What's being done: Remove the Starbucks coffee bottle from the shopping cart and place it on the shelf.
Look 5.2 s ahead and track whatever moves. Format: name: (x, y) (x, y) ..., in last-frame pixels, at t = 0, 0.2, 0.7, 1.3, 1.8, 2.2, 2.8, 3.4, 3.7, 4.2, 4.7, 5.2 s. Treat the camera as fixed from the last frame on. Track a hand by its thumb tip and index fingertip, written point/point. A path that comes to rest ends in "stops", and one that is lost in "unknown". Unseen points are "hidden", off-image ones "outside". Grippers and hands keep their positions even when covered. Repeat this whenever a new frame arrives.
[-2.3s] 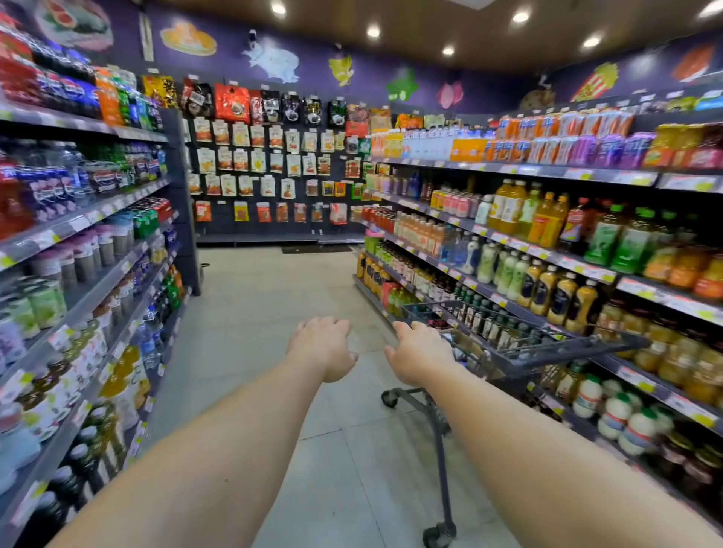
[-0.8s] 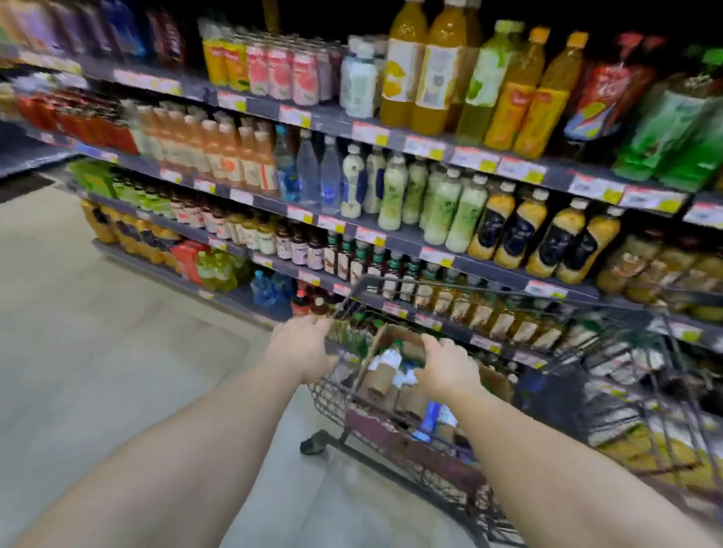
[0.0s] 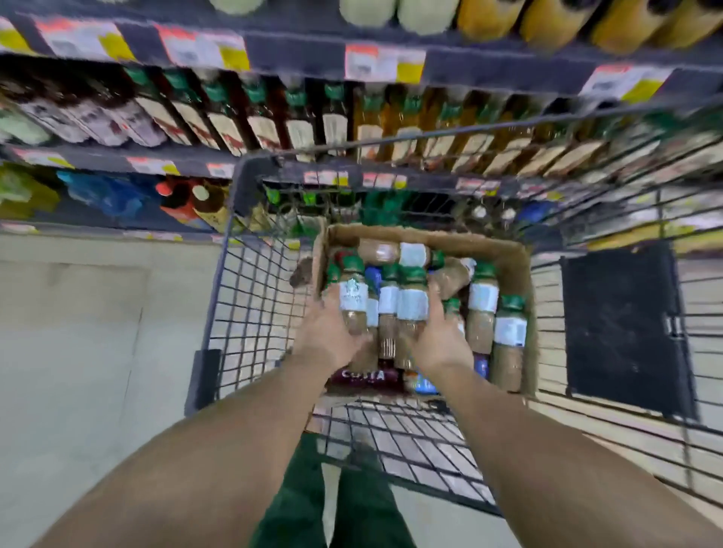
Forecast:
green-capped Starbucks coffee bottle: (354, 297) (355, 297) (320, 284) hidden hidden hidden hidden hidden hidden hidden hidden hidden
green-capped Starbucks coffee bottle: (412, 314) (413, 309) (369, 283) hidden hidden hidden hidden hidden hidden hidden hidden hidden
left hand: (372, 334)/(338, 285) (378, 326)/(341, 305) (352, 310)/(326, 275) outside unknown
right hand: (407, 331)/(433, 287) (389, 335)/(425, 313) (349, 311)/(367, 273) unknown

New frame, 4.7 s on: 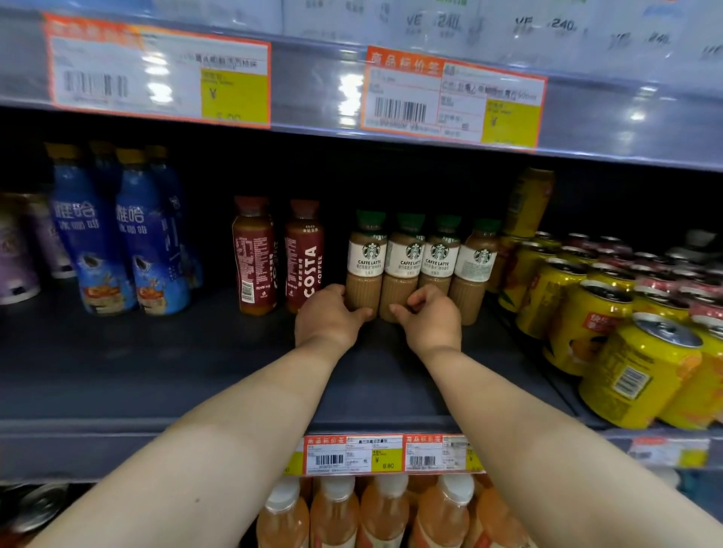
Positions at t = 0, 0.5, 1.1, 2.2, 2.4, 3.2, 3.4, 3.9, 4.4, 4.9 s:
left hand: (372, 309)/(347, 292) (368, 303)/(342, 297) (400, 346)/(365, 333) outside outside outside outside outside outside outside
right hand: (393, 305)/(410, 304) (392, 306)/(402, 313) (426, 356)/(441, 346) outside outside outside outside outside outside outside

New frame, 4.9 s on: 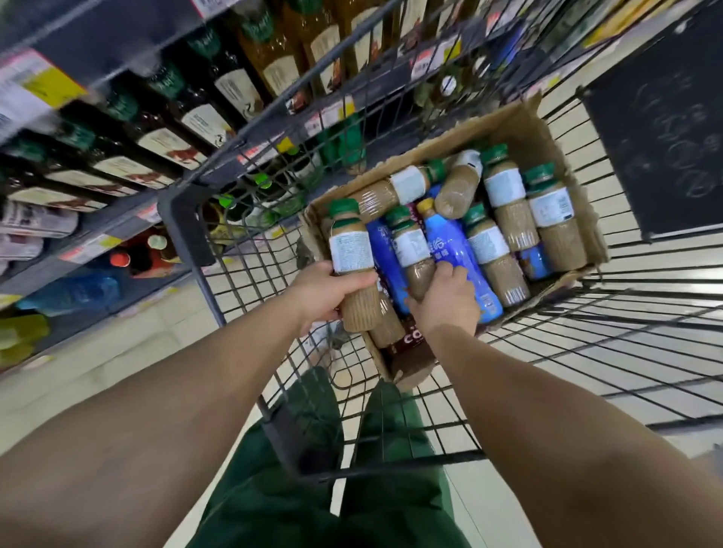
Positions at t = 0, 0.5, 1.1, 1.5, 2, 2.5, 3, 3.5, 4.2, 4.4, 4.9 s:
green-capped Starbucks coffee bottle: (354, 264) (346, 257) (30, 428) hidden hidden hidden hidden hidden hidden hidden hidden
green-capped Starbucks coffee bottle: (415, 254) (398, 264) (126, 450) hidden hidden hidden hidden hidden hidden hidden hidden
left hand: (376, 279)/(362, 270) (369, 282)/(360, 260) (70, 496)/(78, 413) unknown
right hand: (407, 295)/(441, 272) (389, 319)/(396, 299) outside/(142, 372) unknown

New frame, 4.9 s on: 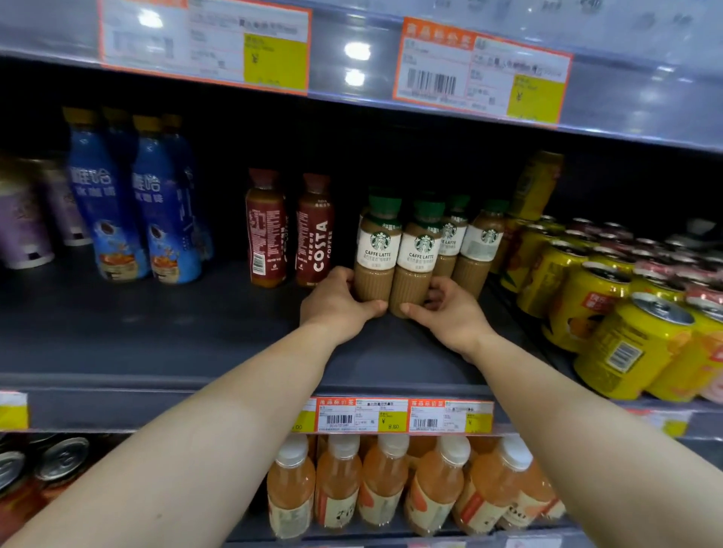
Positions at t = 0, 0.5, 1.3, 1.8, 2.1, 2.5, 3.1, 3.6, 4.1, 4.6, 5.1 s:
left hand: (387, 304)/(357, 277) (443, 340)/(391, 314) outside outside outside outside outside outside outside outside outside
right hand: (402, 308)/(419, 285) (488, 366)/(501, 317) outside outside outside outside outside outside outside outside outside

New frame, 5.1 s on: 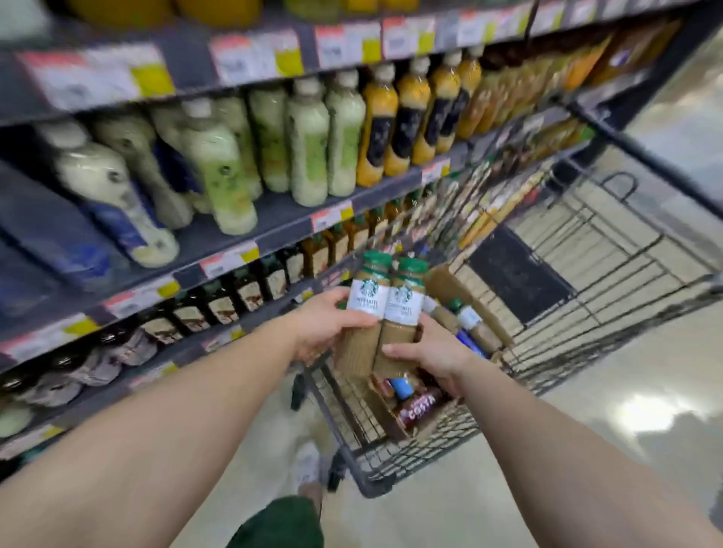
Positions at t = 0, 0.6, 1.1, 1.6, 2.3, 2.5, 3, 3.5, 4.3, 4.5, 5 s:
green-capped Starbucks coffee bottle: (364, 313) outside hidden hidden hidden hidden hidden hidden hidden hidden hidden
green-capped Starbucks coffee bottle: (400, 318) outside hidden hidden hidden hidden hidden hidden hidden hidden hidden
left hand: (376, 320)/(368, 295) outside unknown
right hand: (382, 354)/(381, 325) outside unknown

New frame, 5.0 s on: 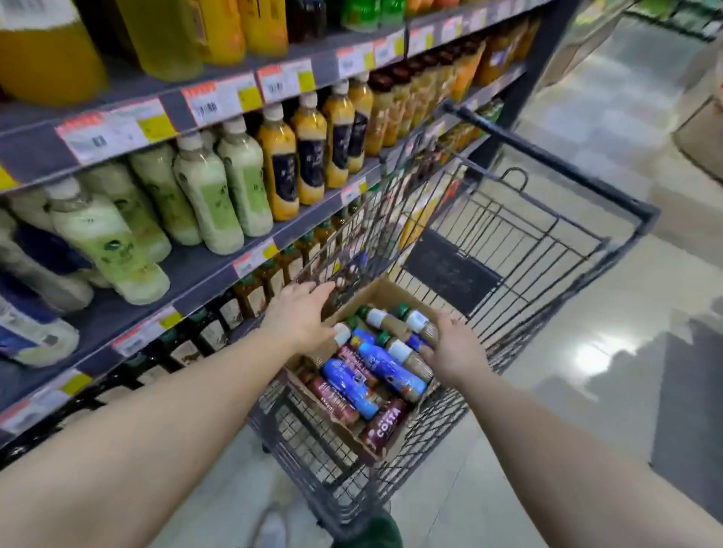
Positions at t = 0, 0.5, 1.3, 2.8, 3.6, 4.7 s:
green-capped Starbucks coffee bottle: (406, 356) (404, 347) (367, 338) (308, 357) hidden hidden
green-capped Starbucks coffee bottle: (385, 322) (385, 322) (385, 322) (357, 350) hidden hidden
left hand: (342, 325)/(332, 276) (368, 352)/(355, 323) (381, 329)/(372, 332) (337, 378)/(344, 350) unknown
right hand: (418, 347)/(434, 310) (412, 343)/(415, 328) (380, 346)/(376, 338) (332, 394)/(336, 351) unknown

